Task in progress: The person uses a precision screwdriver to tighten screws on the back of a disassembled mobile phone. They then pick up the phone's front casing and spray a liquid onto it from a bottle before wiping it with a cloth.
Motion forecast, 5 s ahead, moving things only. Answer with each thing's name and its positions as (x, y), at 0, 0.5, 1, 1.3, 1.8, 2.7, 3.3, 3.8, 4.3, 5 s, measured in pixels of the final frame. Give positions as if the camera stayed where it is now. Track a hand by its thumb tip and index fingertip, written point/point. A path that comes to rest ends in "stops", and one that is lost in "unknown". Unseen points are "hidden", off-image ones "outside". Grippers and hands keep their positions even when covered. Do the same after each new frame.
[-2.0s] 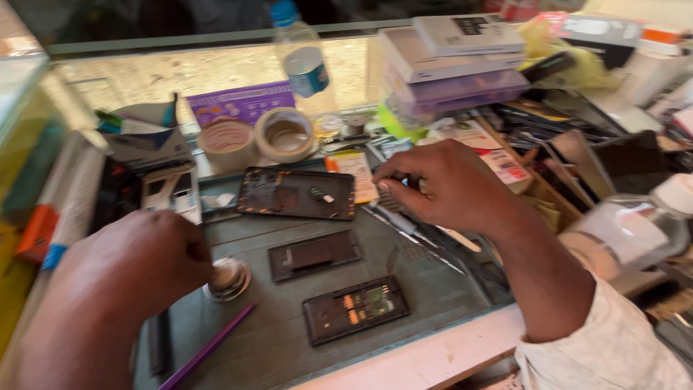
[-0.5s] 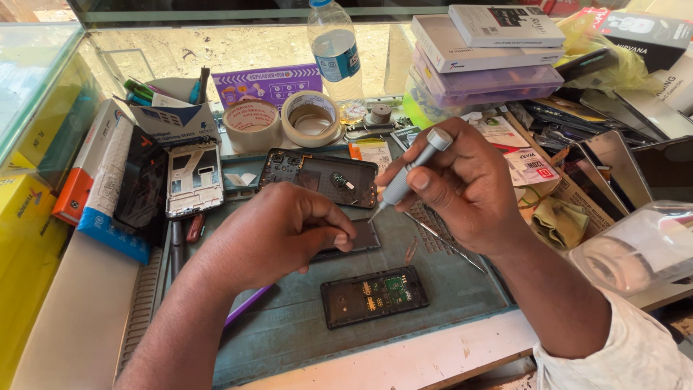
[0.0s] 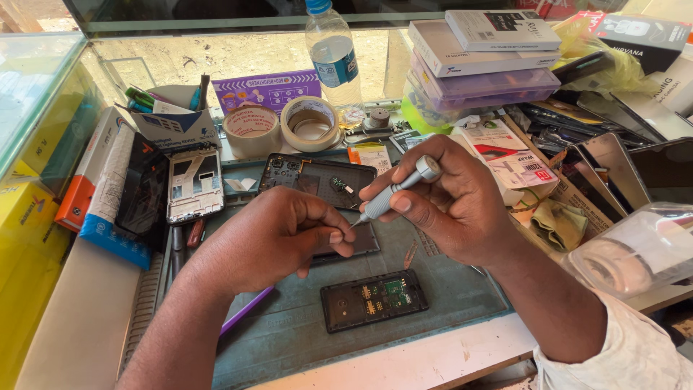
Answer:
grey precision screwdriver: (394, 193) (389, 199) (388, 200) (384, 202) (376, 209) (341, 303) (334, 313) (333, 321) (334, 311) (339, 304)
left hand: (345, 239)/(352, 238) (346, 236)/(348, 241) (343, 236)/(344, 241) (345, 236)/(352, 242) (319, 265)/(318, 250) (309, 295)/(307, 280) (306, 289)/(305, 280) (314, 298)/(303, 283) (307, 285)/(308, 276) (310, 286)/(308, 277)
right hand: (400, 196)/(400, 174) (398, 202)/(397, 185) (396, 202)/(391, 184) (393, 206)/(377, 175) (385, 212)/(373, 175) (342, 325)/(314, 291) (338, 333)/(304, 300) (346, 328)/(306, 307) (341, 329)/(303, 285) (343, 332)/(311, 285)

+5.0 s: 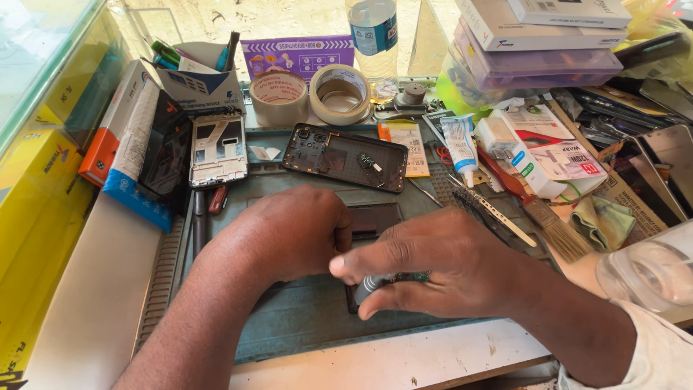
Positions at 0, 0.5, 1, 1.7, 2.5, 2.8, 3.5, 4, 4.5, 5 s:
grey precision screwdriver: (370, 286) (372, 285) (368, 301) (387, 220) (381, 229) (381, 230) (380, 230) (379, 232) (379, 231) (385, 228)
left hand: (335, 263)/(334, 254) (338, 267)/(336, 257) (340, 275)/(331, 261) (243, 204)/(245, 197) (221, 208)/(223, 203) (229, 216)/(239, 215) (242, 229)/(256, 210) (227, 233)/(280, 216) (262, 227)/(257, 215) (275, 215)/(274, 208)
right hand: (373, 315)/(345, 264) (367, 319)/(345, 272) (373, 314)/(342, 291) (381, 244)/(369, 179) (378, 251)/(358, 197) (379, 249)/(359, 201) (379, 249)/(357, 201) (379, 253)/(357, 203) (377, 253)/(356, 202) (381, 251)/(362, 198)

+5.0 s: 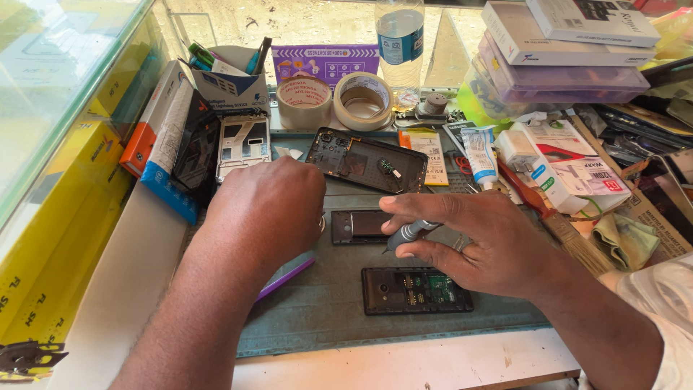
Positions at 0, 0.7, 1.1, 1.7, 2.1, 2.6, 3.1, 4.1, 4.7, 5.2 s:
grey precision screwdriver: (410, 232) (415, 229) (419, 223) (421, 224) (434, 205) (454, 194) (453, 195) (448, 202) (442, 199) (439, 205)
left hand: (300, 215)/(299, 207) (306, 221)/(304, 208) (293, 209)/(293, 206) (295, 211)/(293, 208) (346, 198)/(334, 201) (374, 223)/(379, 224) (375, 224)/(384, 222) (378, 224)/(380, 223) (375, 231)/(381, 231) (376, 233)/(384, 228)
right hand: (405, 255)/(390, 202) (407, 252)/(396, 196) (411, 246)/(402, 189) (411, 249)/(402, 192) (428, 222)/(433, 156) (447, 215)/(471, 138) (449, 217)/(471, 140) (441, 222)/(455, 150) (431, 220)/(442, 147) (429, 224)/(435, 153)

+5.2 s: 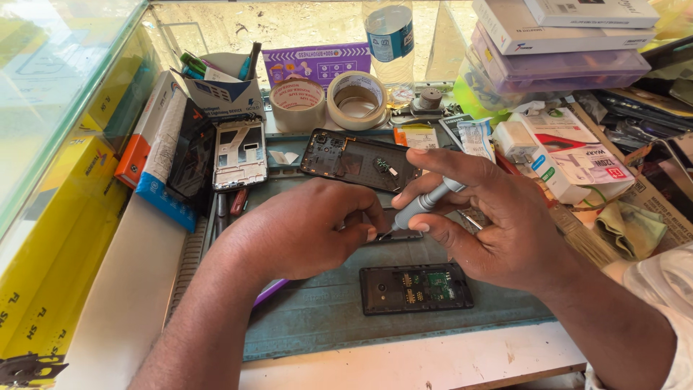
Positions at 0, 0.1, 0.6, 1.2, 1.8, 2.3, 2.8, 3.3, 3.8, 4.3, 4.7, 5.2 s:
grey precision screwdriver: (424, 203) (424, 203) (421, 208) (386, 229) (379, 232) (379, 231) (382, 231) (380, 232) (388, 232) stops
left hand: (367, 233)/(375, 228) (366, 244)/(372, 230) (351, 254)/(355, 234) (340, 291)/(323, 264) (351, 292)/(333, 253) (353, 291)/(330, 251) (352, 292)/(329, 257) (353, 291)/(342, 252) (357, 290)/(336, 254) (356, 292)/(335, 261) (360, 291)/(340, 259) (361, 292)/(342, 264)
right hand: (418, 222)/(417, 151) (416, 222)/(417, 153) (414, 227)/(417, 153) (386, 252)/(367, 190) (386, 252)/(357, 190) (379, 253)/(359, 188) (374, 259)/(359, 197) (376, 257)/(355, 194) (377, 261)/(364, 201) (383, 257)/(363, 208) (384, 262)/(363, 203) (385, 260)/(366, 200)

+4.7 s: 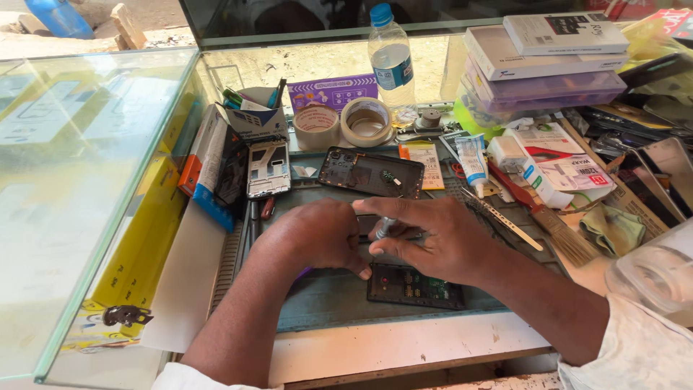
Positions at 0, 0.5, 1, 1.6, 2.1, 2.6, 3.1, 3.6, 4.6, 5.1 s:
grey precision screwdriver: (383, 229) (385, 227) (414, 203) (413, 194) (409, 204) (416, 197) (437, 182) (430, 183) stops
left hand: (362, 280)/(346, 254) (362, 281)/(347, 258) (357, 265)/(345, 251) (287, 216)/(291, 209) (286, 208)/(288, 207) (345, 193)/(330, 205) (366, 221)/(381, 219) (378, 212)/(386, 225) (378, 207)/(382, 223) (378, 205)/(384, 221)
right hand: (380, 252)/(361, 203) (380, 251)/(365, 202) (406, 220)/(403, 165) (405, 211)/(398, 163) (400, 225)/(389, 178) (405, 215)/(398, 168) (430, 191)/(443, 138) (420, 199)/(432, 144) (419, 198)/(424, 144) (422, 197)/(433, 147)

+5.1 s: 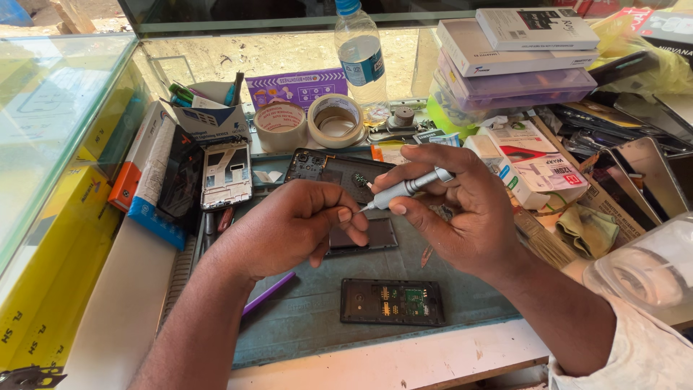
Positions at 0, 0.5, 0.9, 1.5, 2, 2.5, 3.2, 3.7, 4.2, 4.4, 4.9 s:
grey precision screwdriver: (405, 190) (419, 180) (438, 165) (409, 233) (391, 242) (384, 240) (379, 237) (386, 238) (382, 241) (380, 240) (386, 233)
black phone with exposed green circuit board: (391, 302) (391, 302) (398, 303) (370, 289) stops
left hand: (352, 214)/(360, 231) (364, 258)/(357, 239) (370, 339)/(365, 285) (347, 332)/(326, 292) stops
right hand: (400, 205)/(409, 151) (412, 193)/(426, 131) (429, 181)/(444, 121) (398, 246)/(393, 206) (383, 261)/(365, 223) (381, 262)/(354, 212) (382, 261)/(351, 199) (372, 264)/(358, 219) (370, 267)/(349, 224) (378, 264)/(344, 219) (381, 263)/(354, 206)

